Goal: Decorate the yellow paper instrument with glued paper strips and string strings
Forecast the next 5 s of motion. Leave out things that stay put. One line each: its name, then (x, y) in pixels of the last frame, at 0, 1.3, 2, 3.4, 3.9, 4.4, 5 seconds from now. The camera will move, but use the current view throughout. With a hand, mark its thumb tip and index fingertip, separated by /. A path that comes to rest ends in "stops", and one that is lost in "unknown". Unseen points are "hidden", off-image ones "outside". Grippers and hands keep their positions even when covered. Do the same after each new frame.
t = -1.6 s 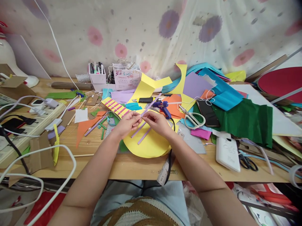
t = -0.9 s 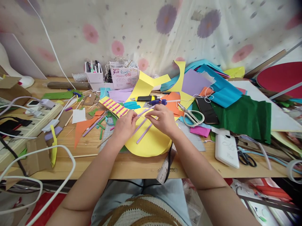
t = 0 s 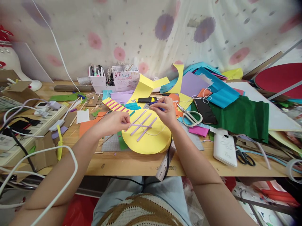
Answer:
lavender paper strip: (153, 104) (150, 107) (149, 109) (144, 110) (145, 110) stops
thin white string: (147, 128) (146, 130) (145, 129) (152, 111) (153, 111) (152, 110) (142, 120)
left hand: (129, 126)/(127, 126) (138, 116)/(138, 116) (139, 117)/(138, 118) (138, 119)/(137, 120) (138, 119)/(136, 119) (138, 119)/(136, 119) (137, 121)/(136, 122)
right hand: (150, 107)/(149, 108) (140, 109)/(142, 116) (139, 111)/(143, 116) (140, 117)/(139, 121) (142, 118)/(139, 119) (142, 119)/(140, 120) (142, 118)/(141, 122)

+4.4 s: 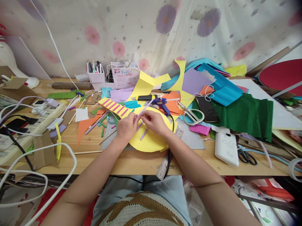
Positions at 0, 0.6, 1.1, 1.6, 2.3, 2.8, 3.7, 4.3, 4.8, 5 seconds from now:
lavender paper strip: (146, 108) (146, 110) (150, 108) (150, 122) (151, 125) (152, 125) (152, 128) (152, 130) stops
thin white string: (153, 109) (142, 118) (142, 118) (145, 126) (127, 114) (127, 117) (127, 119) stops
left hand: (138, 118)/(136, 117) (137, 120)/(136, 120) (139, 119)/(138, 121) (143, 128)/(141, 127) (102, 99)/(98, 100) stops
right hand: (142, 117)/(140, 119) (143, 117)/(141, 120) (142, 116)/(141, 119) (149, 121)/(148, 125) (149, 130)/(148, 133) (149, 130)/(149, 133) (148, 133)/(149, 135) (149, 134)/(150, 137) stops

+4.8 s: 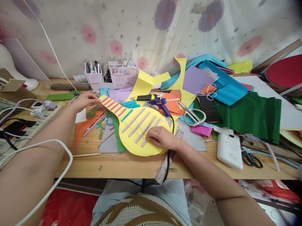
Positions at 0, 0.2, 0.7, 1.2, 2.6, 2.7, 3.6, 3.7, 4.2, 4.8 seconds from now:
thin white string: (125, 122) (125, 122) (125, 122) (125, 122) (125, 122) (125, 122) (145, 134) (146, 134) (146, 131) (148, 132)
left hand: (103, 102)/(98, 101) (102, 101)/(98, 100) (105, 102)/(99, 101) (104, 101)/(98, 100) (100, 101)/(98, 100) (102, 96)/(100, 91) (144, 140)/(142, 141) (144, 139)/(142, 140) (145, 137)/(143, 137) (151, 133)/(148, 131)
right hand: (148, 138)/(149, 141) (147, 138)/(148, 141) (147, 138)/(148, 141) (148, 138)/(149, 141) (147, 137)/(147, 140) (147, 137)/(147, 140) (150, 135)/(147, 137) (151, 134)/(147, 135) (152, 130)/(149, 131) (152, 130)/(149, 131)

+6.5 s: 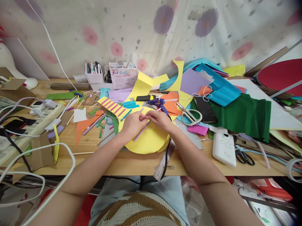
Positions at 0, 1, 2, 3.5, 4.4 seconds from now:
lavender paper strip: (151, 114) (153, 111) (148, 111) (150, 108) (144, 109)
thin white string: (148, 126) (147, 116) (147, 126) (149, 123) (148, 120)
left hand: (146, 119)/(145, 120) (154, 120)/(146, 111) (151, 125)/(149, 125) (151, 122)/(148, 122) (149, 118)/(145, 118)

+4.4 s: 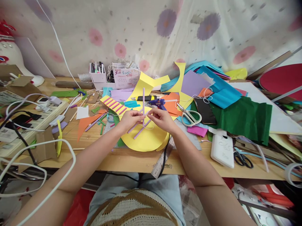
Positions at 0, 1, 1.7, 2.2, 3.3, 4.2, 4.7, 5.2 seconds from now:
lavender paper strip: (144, 108) (144, 111) (151, 118) (149, 129) stops
thin white string: (147, 119) (147, 119) (145, 124) (133, 120) (126, 120) stops
left hand: (149, 117)/(145, 117) (149, 120)/(146, 121) (148, 128)/(145, 127) unknown
right hand: (148, 116)/(147, 118) (147, 117)/(145, 119) (148, 123)/(146, 125) (148, 130)/(146, 134) stops

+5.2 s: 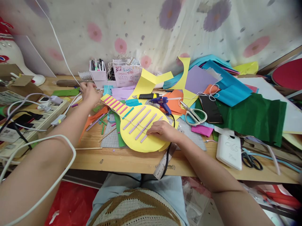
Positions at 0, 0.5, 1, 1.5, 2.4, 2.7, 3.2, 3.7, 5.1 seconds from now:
lavender paper strip: (151, 129) (148, 113) (149, 107) (143, 106) stops
thin white string: (127, 119) (145, 120) (144, 119) (141, 113) (148, 124) stops
blue hot glue gun: (162, 102) (162, 102) (162, 102) (162, 102) (161, 101) (161, 101) (162, 106) (158, 109) (155, 110)
left hand: (103, 92)/(97, 87) (146, 114)/(146, 121) (144, 114)/(145, 114) (142, 110)/(142, 112) (139, 111)/(138, 113) (140, 112)/(138, 113) (140, 112)/(138, 112) stops
right hand: (149, 132)/(147, 135) (150, 113)/(148, 116) (147, 112)/(144, 113) (144, 119)/(144, 120) (162, 108)/(168, 104) (161, 105)/(163, 105) (161, 112)/(161, 109) (155, 114)/(157, 112) (153, 115)/(157, 115)

